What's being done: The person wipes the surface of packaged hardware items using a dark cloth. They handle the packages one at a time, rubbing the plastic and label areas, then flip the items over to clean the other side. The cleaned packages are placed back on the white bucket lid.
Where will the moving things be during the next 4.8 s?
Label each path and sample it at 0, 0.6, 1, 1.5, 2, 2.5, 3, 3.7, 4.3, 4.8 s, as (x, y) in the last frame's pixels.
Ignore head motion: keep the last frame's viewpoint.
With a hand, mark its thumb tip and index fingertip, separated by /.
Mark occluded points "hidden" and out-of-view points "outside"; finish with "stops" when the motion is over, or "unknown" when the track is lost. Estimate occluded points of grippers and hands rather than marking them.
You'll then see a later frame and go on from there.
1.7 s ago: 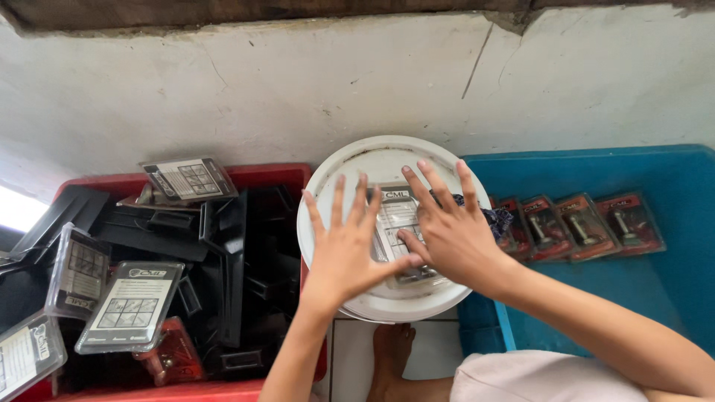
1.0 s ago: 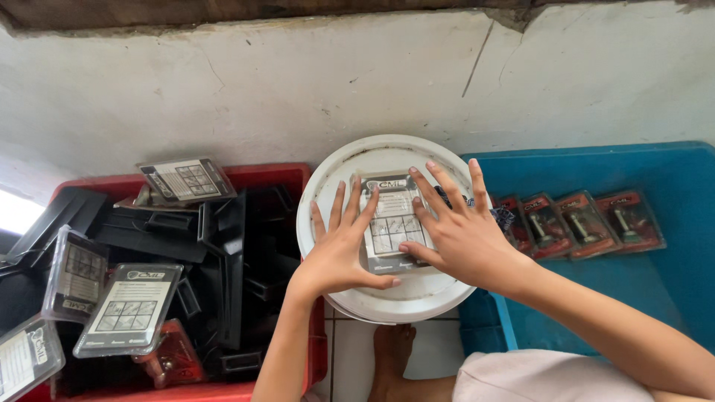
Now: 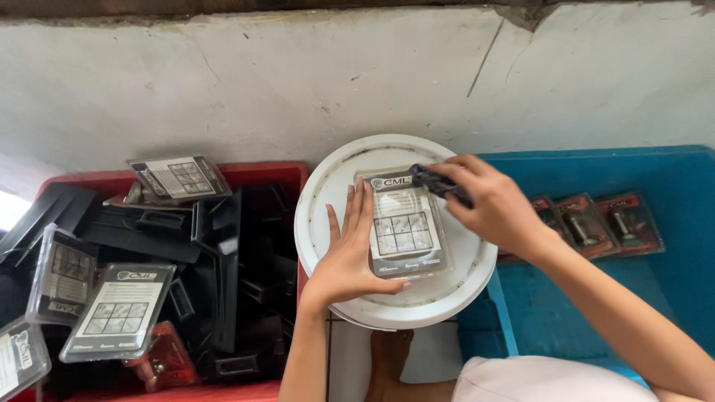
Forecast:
dark patterned cloth: (440, 184) (426, 202) (431, 191) (431, 203) (427, 182) (426, 177) (444, 205) (437, 195) (435, 195) (466, 241)
right hand: (445, 199)/(428, 169) (432, 214)/(437, 205) (424, 195)/(425, 183) (427, 207)/(433, 198) (422, 183)/(427, 176) (419, 175)/(420, 170) (434, 200)/(436, 195) (427, 197)/(429, 190) (427, 197)/(431, 193) (441, 246)/(438, 244)

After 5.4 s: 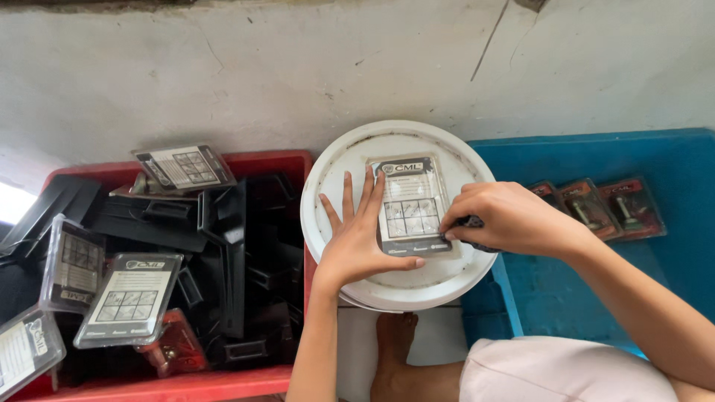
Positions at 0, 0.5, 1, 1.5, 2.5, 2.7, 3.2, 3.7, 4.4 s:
dark patterned cloth: (471, 229) (466, 248) (471, 241) (485, 233) (470, 205) (458, 201) (464, 214) (442, 192) (441, 184)
right hand: (452, 235)/(454, 235) (449, 260)/(449, 257) (456, 253)/(454, 253) (468, 248)/(464, 245) (454, 217)/(455, 199) (447, 200)/(450, 192) (461, 226)/(445, 206) (451, 213)/(441, 189) (447, 190)/(436, 174)

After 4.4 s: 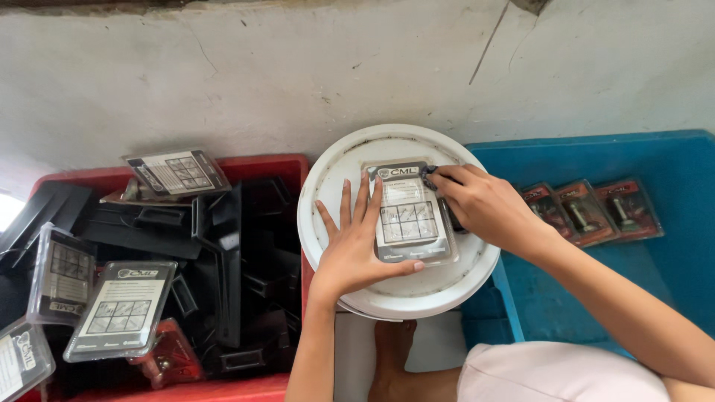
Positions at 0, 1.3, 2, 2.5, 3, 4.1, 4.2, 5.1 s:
dark patterned cloth: (439, 190) (441, 198) (457, 255) (460, 258) (454, 253) (473, 267) (475, 261) (455, 219)
right hand: (446, 195)/(434, 179) (444, 192)/(436, 186) (459, 260)/(452, 247) (461, 254)/(446, 242) (463, 266)/(450, 251) (464, 231)/(443, 216) (459, 222)/(440, 204) (449, 196)/(435, 181)

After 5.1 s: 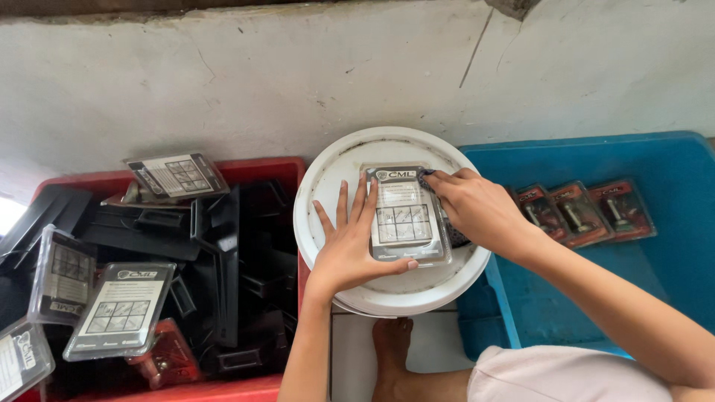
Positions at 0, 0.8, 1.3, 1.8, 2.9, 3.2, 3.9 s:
dark patterned cloth: (448, 218) (438, 192) (437, 188) (438, 191) (447, 246) (441, 262) (437, 247)
right hand: (441, 195)/(428, 180) (437, 176)/(421, 163) (444, 195)/(431, 181) (447, 179)/(429, 170) (475, 263)/(439, 236) (463, 287)/(436, 261) (443, 235)/(419, 231)

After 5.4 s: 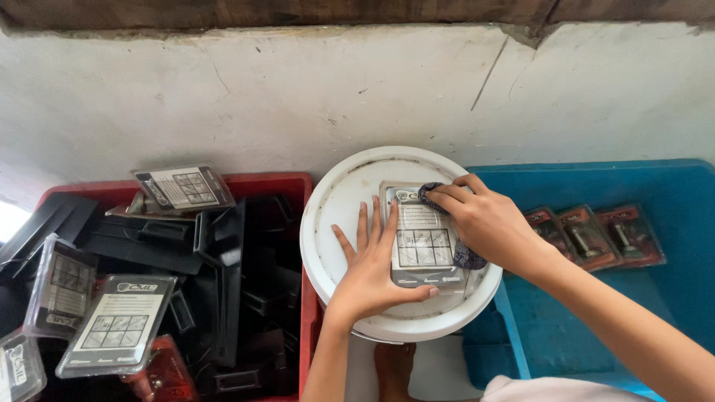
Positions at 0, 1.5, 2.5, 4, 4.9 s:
CML door stopper blister pack: (423, 238) (420, 239) (410, 226) (395, 235) (393, 245)
dark patterned cloth: (456, 234) (474, 245) stops
left hand: (440, 297)/(395, 200) (436, 268)/(379, 201) (380, 230)/(374, 241) (400, 257)/(387, 230) (389, 239)/(375, 211)
right hand: (455, 211)/(434, 199) (455, 199)/(445, 198) (442, 234)/(444, 225) (415, 213)/(395, 194) (408, 270)/(411, 243)

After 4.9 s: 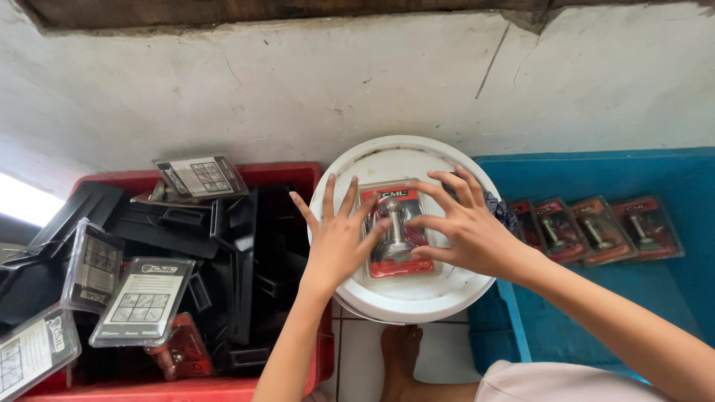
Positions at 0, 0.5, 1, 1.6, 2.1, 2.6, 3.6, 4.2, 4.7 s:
CML door stopper blister pack: (397, 230) (396, 229) (404, 223) (404, 226) (406, 226) (409, 233) (410, 217) stops
dark patterned cloth: (498, 214) (463, 216) (440, 215) (433, 244) (427, 203) (437, 243) (430, 228) (429, 214) (442, 251)
left hand: (392, 223)/(379, 197) (417, 274)/(380, 194) (425, 269)/(390, 190) (422, 278)/(394, 185) (423, 279)/(398, 189) (425, 288)/(396, 199) (424, 277)/(392, 194) stops
right hand: (411, 254)/(414, 228) (447, 215)/(453, 177) (448, 204)/(429, 193) (443, 244)/(433, 242) (441, 212)/(433, 206) (448, 240)/(437, 236) (437, 224)/(416, 222) (441, 215)/(427, 207) (456, 264)/(450, 269)

